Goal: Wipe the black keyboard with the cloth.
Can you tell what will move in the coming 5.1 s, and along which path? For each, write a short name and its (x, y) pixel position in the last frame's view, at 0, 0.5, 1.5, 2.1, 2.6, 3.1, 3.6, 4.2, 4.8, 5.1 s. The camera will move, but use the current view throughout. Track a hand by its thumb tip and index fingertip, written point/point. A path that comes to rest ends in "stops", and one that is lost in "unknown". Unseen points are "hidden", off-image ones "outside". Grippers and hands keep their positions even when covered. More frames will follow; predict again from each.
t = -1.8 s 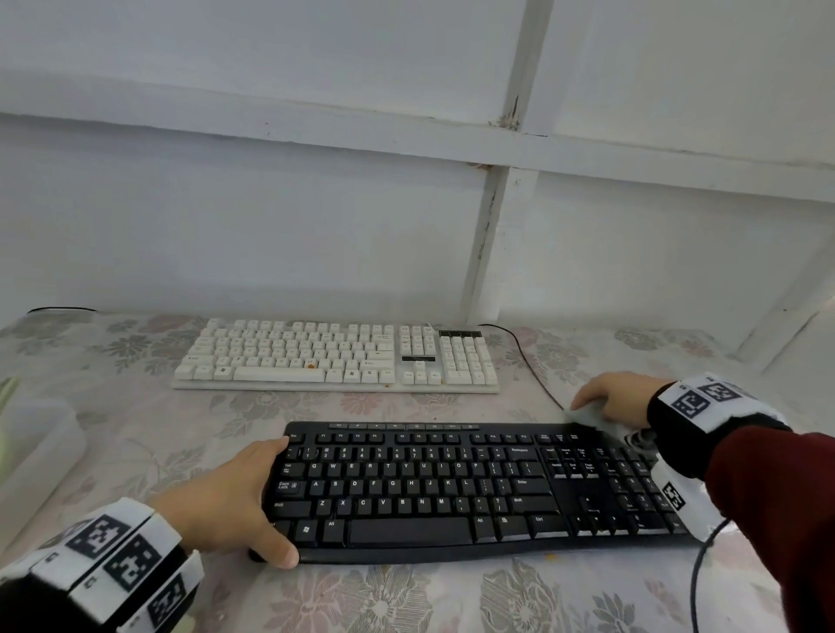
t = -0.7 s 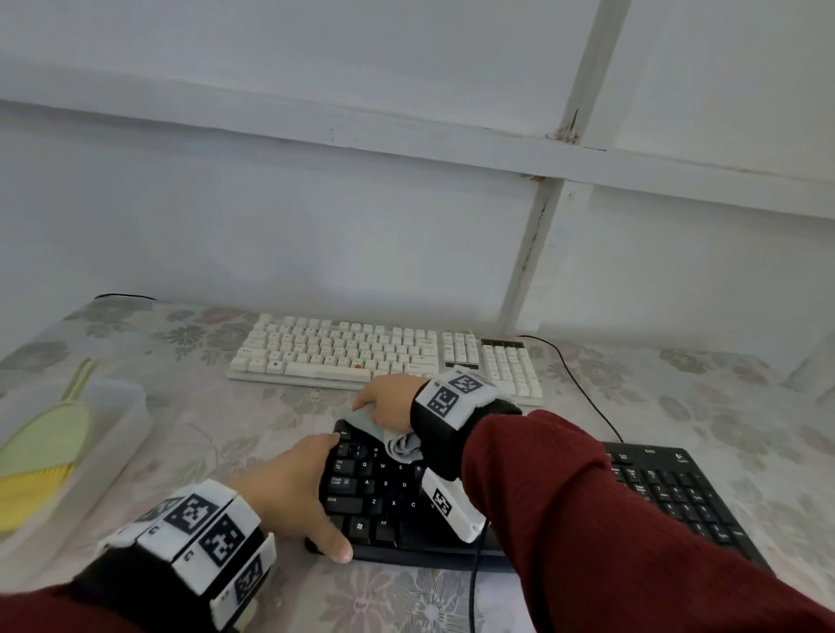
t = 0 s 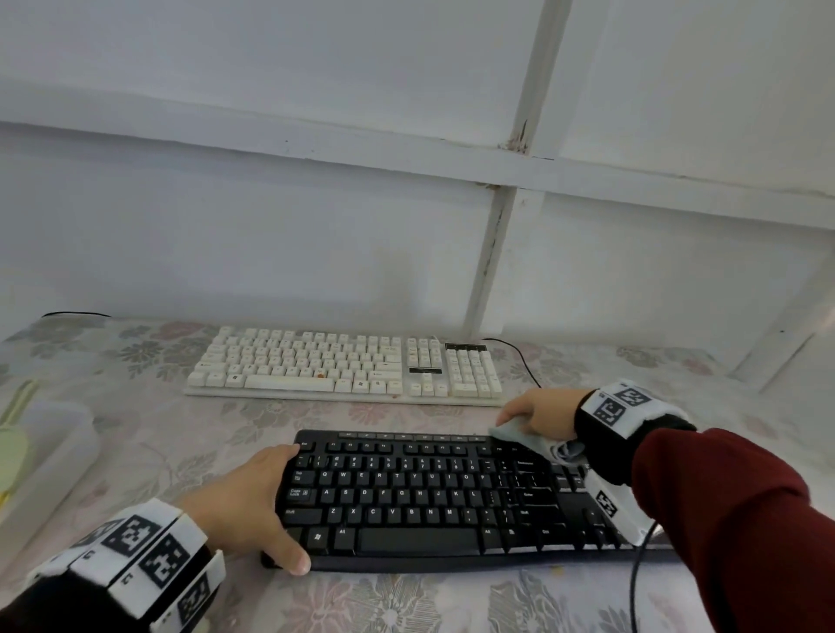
light grey cloth: (532, 440) (622, 438) (335, 449) (467, 454) (485, 419) (363, 442) (493, 451) (473, 436) (605, 454) (622, 439)
left hand: (309, 575)/(317, 450) (310, 566)/(316, 451) (305, 557)/(319, 460) (295, 584)/(313, 457) (296, 576)/(311, 456) stops
right hand: (535, 416)/(496, 425) (627, 426)/(587, 428) (337, 429)/(321, 428) (454, 438)/(454, 442) (465, 407)/(492, 425) (371, 435)/(369, 429) (495, 444)/(487, 442) (462, 425)/(478, 441) (607, 448)/(598, 443) (609, 422)/(623, 444)

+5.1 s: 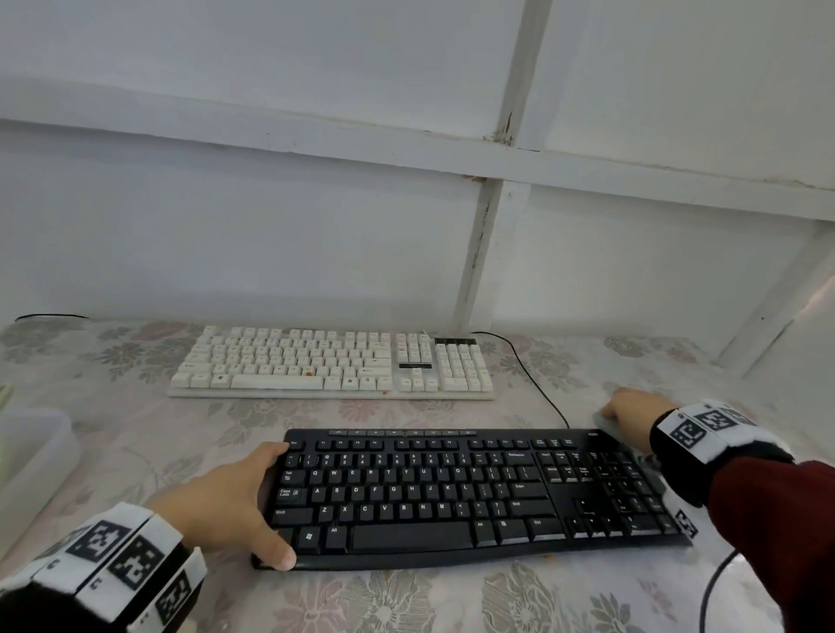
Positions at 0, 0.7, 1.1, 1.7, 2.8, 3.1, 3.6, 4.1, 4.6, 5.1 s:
light grey cloth: (611, 428) (588, 407) (294, 444) (347, 445) (373, 460) (416, 429) (454, 453) (507, 445) (428, 451) (496, 437)
right hand: (598, 412)/(611, 434) (586, 396)/(593, 418) (316, 442)/(311, 449) (374, 455)/(361, 446) (402, 466)/(391, 472) (422, 423)/(413, 432) (492, 453)/(457, 453) (533, 442)/(522, 456) (459, 455)/(438, 461) (512, 443)/(505, 455)

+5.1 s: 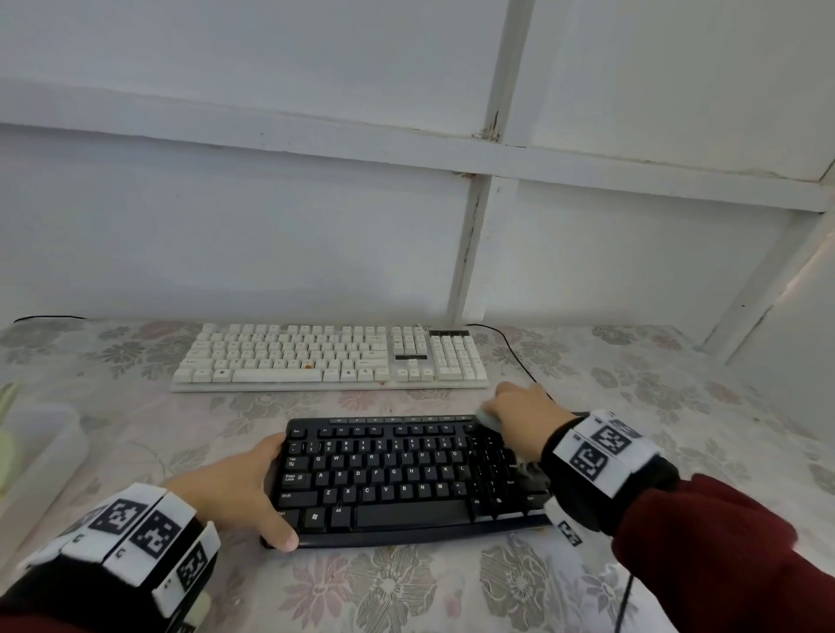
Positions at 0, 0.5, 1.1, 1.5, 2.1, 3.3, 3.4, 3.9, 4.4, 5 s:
light grey cloth: (491, 420) (474, 441) (549, 437) (616, 426) (609, 432) (321, 437) (294, 452) (377, 449) (328, 421) (290, 455)
right hand: (506, 425)/(499, 436) (511, 446)/(482, 445) (580, 439)/(546, 433) (616, 422)/(620, 435) (634, 434)/(619, 443) (348, 437)/(328, 437) (317, 455)/(306, 451) (404, 459)/(386, 461) (316, 476)/(301, 460) (317, 469)/(307, 467)

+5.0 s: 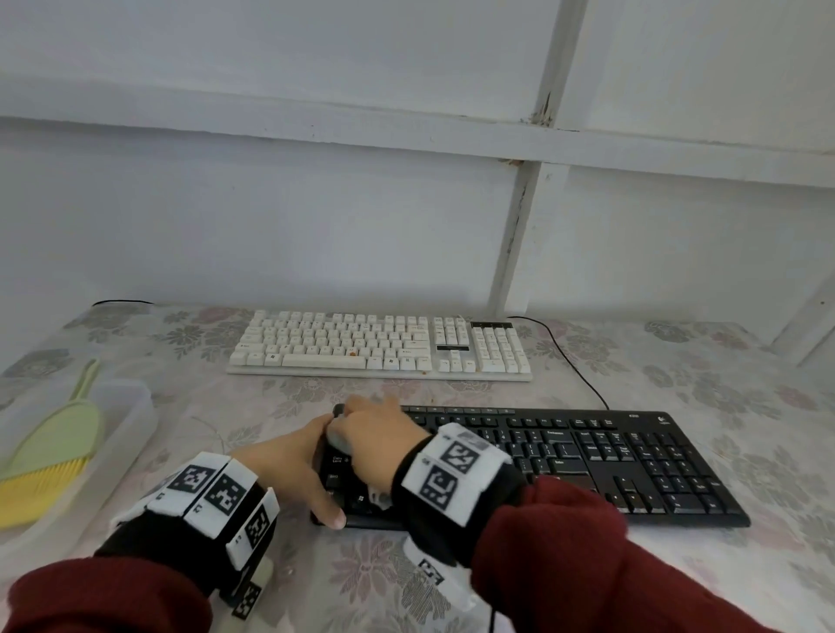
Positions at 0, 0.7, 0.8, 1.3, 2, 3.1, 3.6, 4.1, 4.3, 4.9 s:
light grey cloth: (338, 437) (442, 442) (453, 444) (565, 446) (510, 443) (549, 445) (607, 445) (656, 432) (588, 445) (634, 430)
left hand: (339, 524)/(344, 420) (344, 534)/(351, 422) (344, 533)/(351, 422) (347, 541)/(358, 425) (343, 532)/(358, 424) (338, 538)/(353, 427) (334, 537)/(347, 422) (335, 540)/(351, 426) stops
right hand: (363, 452)/(353, 450) (476, 441)/(457, 449) (491, 455)/(464, 458) (599, 456)/(581, 468) (539, 448)/(522, 459) (588, 449)/(570, 463) (646, 455)/(611, 449) (670, 430)/(657, 444) (621, 450)/(587, 446) (648, 429)/(643, 445)

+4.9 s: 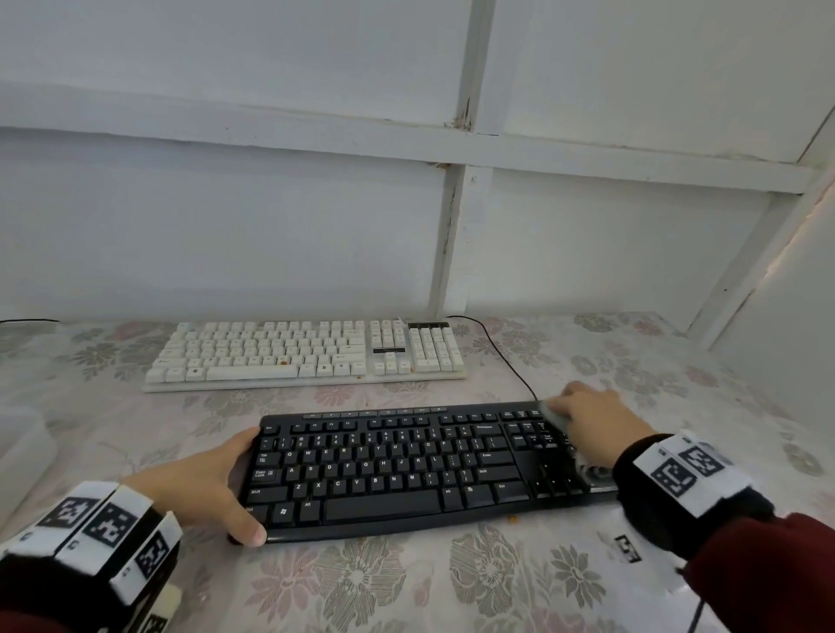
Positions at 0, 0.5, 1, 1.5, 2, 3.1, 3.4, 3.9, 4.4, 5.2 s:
light grey cloth: (556, 418) (582, 428) (465, 417) (359, 416) (290, 447) (289, 459) (366, 454) (278, 433) (361, 453) (473, 450)
left hand: (256, 559)/(284, 437) (257, 560)/(283, 438) (259, 556)/(287, 434) (267, 552)/(281, 431) (265, 542)/(271, 428) (260, 554)/(277, 433) (258, 556)/(279, 431) (272, 546)/(277, 440) (259, 553)/(280, 434) (261, 553)/(284, 434)
right hand: (568, 415)/(563, 431) (607, 432)/(590, 446) (468, 411)/(453, 418) (379, 418)/(372, 429) (292, 479)/(285, 462) (320, 472)/(298, 465) (408, 467)/(377, 474) (257, 497)/(254, 473) (396, 448)/(384, 466) (517, 460)/(479, 463)

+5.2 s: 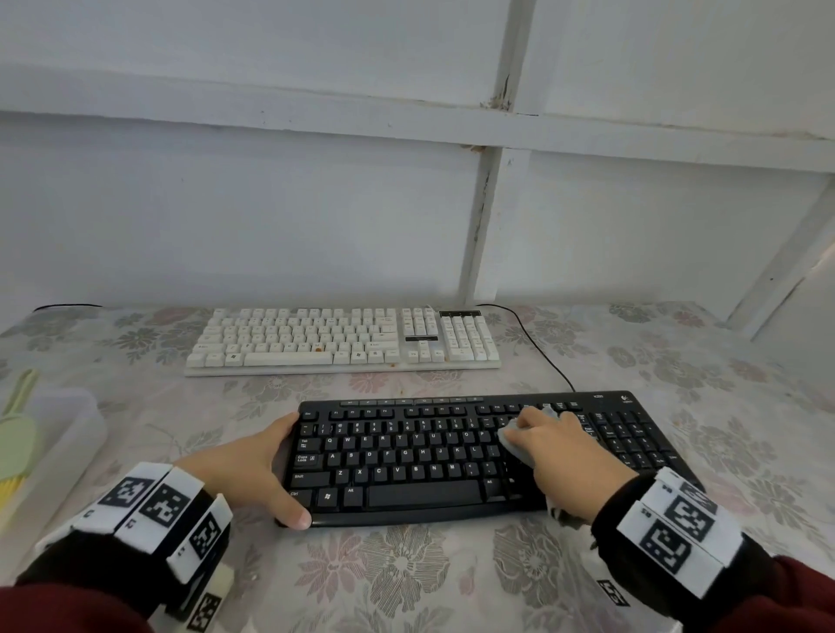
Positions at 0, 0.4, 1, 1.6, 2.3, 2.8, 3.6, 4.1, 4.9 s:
light grey cloth: (514, 441) (417, 445) (547, 440) (488, 442) (612, 443) (631, 419) (660, 452) (602, 436) (345, 461)
right hand: (561, 452)/(520, 454) (464, 454)/(437, 461) (586, 441)/(566, 455) (535, 453)/(503, 466) (637, 445)/(605, 447) (654, 422)/(647, 436) (633, 421)/(639, 431) (590, 424)/(604, 446) (344, 453)/(351, 461)

